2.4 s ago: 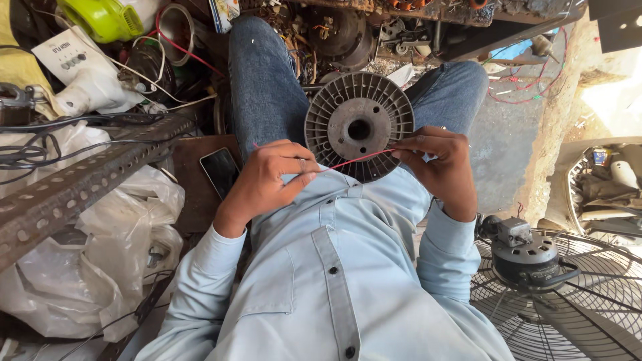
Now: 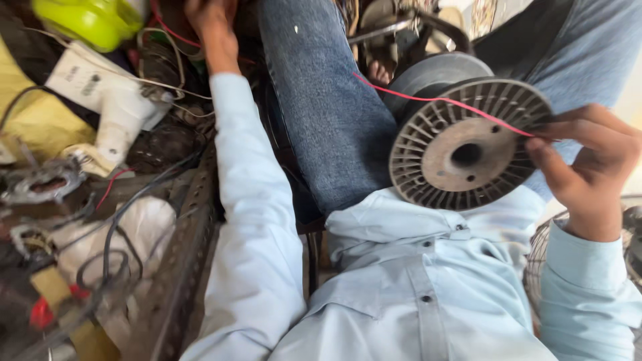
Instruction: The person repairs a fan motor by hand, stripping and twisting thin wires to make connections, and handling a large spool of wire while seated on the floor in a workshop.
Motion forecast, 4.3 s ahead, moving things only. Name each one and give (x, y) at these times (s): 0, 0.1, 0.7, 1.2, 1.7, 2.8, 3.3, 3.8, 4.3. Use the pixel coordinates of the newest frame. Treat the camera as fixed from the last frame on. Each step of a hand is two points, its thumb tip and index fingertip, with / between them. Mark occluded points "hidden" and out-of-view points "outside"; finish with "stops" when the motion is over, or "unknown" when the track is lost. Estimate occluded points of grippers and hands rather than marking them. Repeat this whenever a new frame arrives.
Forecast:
short red wire: (443, 99) (428, 101) (423, 113) (454, 121) stops
short orange wire: hidden hidden (221, 121) (199, 169) (188, 195) (406, 158) (384, 190) (411, 172) (424, 156)
right hand: (535, 144)/(544, 142) (528, 153)/(533, 147) (496, 162)/(517, 138) (183, 122)/(179, 130) (179, 106)/(120, 51) (544, 92)/(536, 87) (542, 124)/(520, 121) (559, 119)/(553, 117) (558, 126)/(554, 122)

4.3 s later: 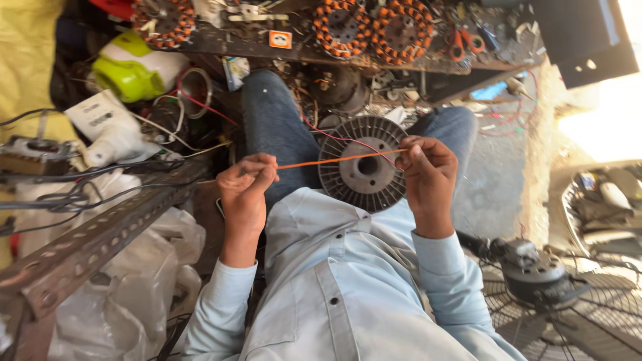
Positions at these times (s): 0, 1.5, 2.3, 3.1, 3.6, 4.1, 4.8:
short orange wire: (337, 159) (384, 43) (411, 8) (411, 9) (397, 26) (403, 28) (404, 30)
left hand: (272, 169)/(270, 168) outside outside outside outside/(404, 8) (406, 4)/(402, 12) (408, 5)/(404, 10)
right hand: (415, 149)/(412, 147) (418, 124)/(409, 112) (427, 84)/(432, 80) (411, 75)/(414, 63) (404, 79)/(407, 62) (407, 72)/(412, 62) (407, 70)/(410, 63)

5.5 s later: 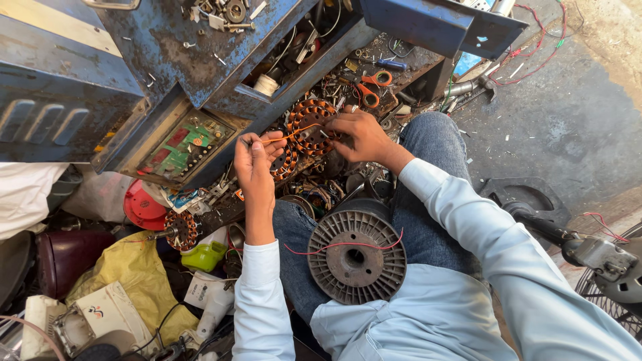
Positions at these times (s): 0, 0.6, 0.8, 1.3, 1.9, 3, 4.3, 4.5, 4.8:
short orange wire: (292, 135) (268, 145) (272, 153) (294, 283) (318, 331) (340, 312) (340, 290) (344, 281) (349, 287)
left hand: (256, 140)/(263, 141) (243, 151)/(249, 150) (243, 169)/(249, 167) (269, 310)/(265, 303) (311, 340)/(304, 337) (332, 325)/(324, 327) (327, 292)/(326, 290) (330, 286)/(328, 287) (346, 271)/(340, 273)
right hand: (336, 142)/(330, 128) (289, 144)/(288, 137) (289, 151)/(290, 144) (327, 271)/(323, 267) (338, 327)/(336, 322) outside/(120, 301) (348, 293)/(341, 288) (363, 282)/(360, 276) (350, 314)/(357, 309)

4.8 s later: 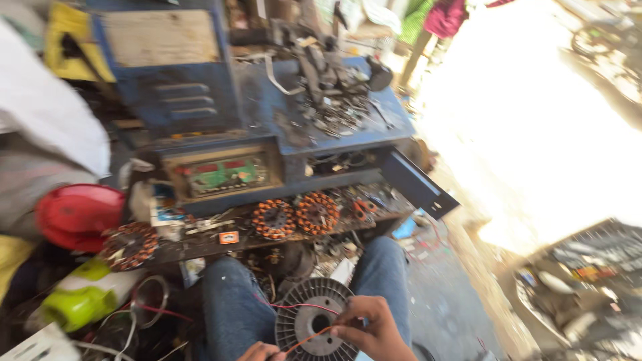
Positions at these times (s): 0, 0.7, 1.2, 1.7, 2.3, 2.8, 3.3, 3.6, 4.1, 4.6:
short orange wire: (305, 340) (316, 358) (268, 349) (248, 359) (253, 349) (255, 345) outside outside outside outside
left hand: (284, 346)/(276, 349) outside outside outside outside outside outside/(191, 360) outside outside outside
right hand: (332, 330)/(338, 327) (332, 358)/(336, 339) outside outside outside/(288, 357) (304, 360)/outside (339, 261)/(341, 263) (323, 256)/(326, 261) (314, 264)/(317, 266) (320, 264)/(323, 265)

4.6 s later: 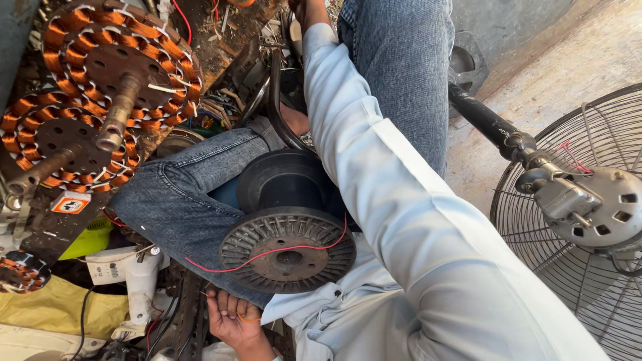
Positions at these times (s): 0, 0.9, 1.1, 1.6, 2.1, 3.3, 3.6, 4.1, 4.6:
short orange wire: (239, 318) (244, 317) (256, 307) (271, 283) (266, 298) (240, 302) (252, 291) (239, 276) (244, 274)
left hand: (207, 300)/(211, 294) (209, 297)/(214, 292) (208, 296)/(212, 290) (215, 278)/(218, 275) (216, 278)/(222, 275) (199, 277)/(205, 271) (234, 268)/(227, 260) (246, 262)/(238, 259) (249, 263)/(240, 260)

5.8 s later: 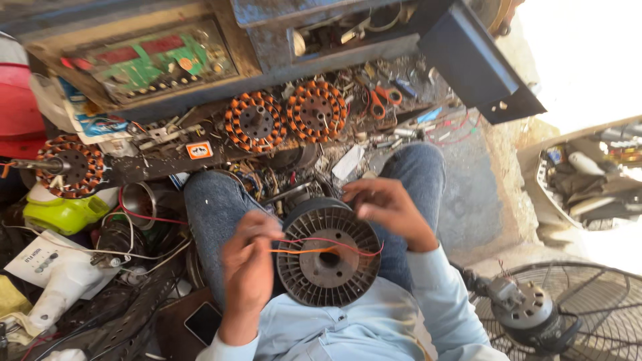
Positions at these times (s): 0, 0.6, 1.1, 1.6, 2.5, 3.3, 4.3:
short red wire: (326, 240) (326, 240) (326, 240) (328, 221) (293, 209) (278, 237) (301, 198)
short orange wire: (291, 251) (322, 212) hidden hidden (384, 78) stops
large grey plastic spool: (329, 258) (329, 258) (329, 258) (323, 260) (320, 273) (309, 313) (323, 259)
left hand: (267, 238)/(275, 237) (296, 194)/(308, 189) (236, 234)/(236, 230) (290, 263)/(273, 239) (268, 279)/(259, 264) (243, 313)/(242, 297) (278, 253)/(277, 234)
right hand: (358, 214)/(346, 192) (329, 220)/(327, 216) (387, 107)/(395, 115) (393, 108)/(397, 108) (321, 187)/(320, 184) (307, 184)/(309, 178) (357, 173)/(361, 173)

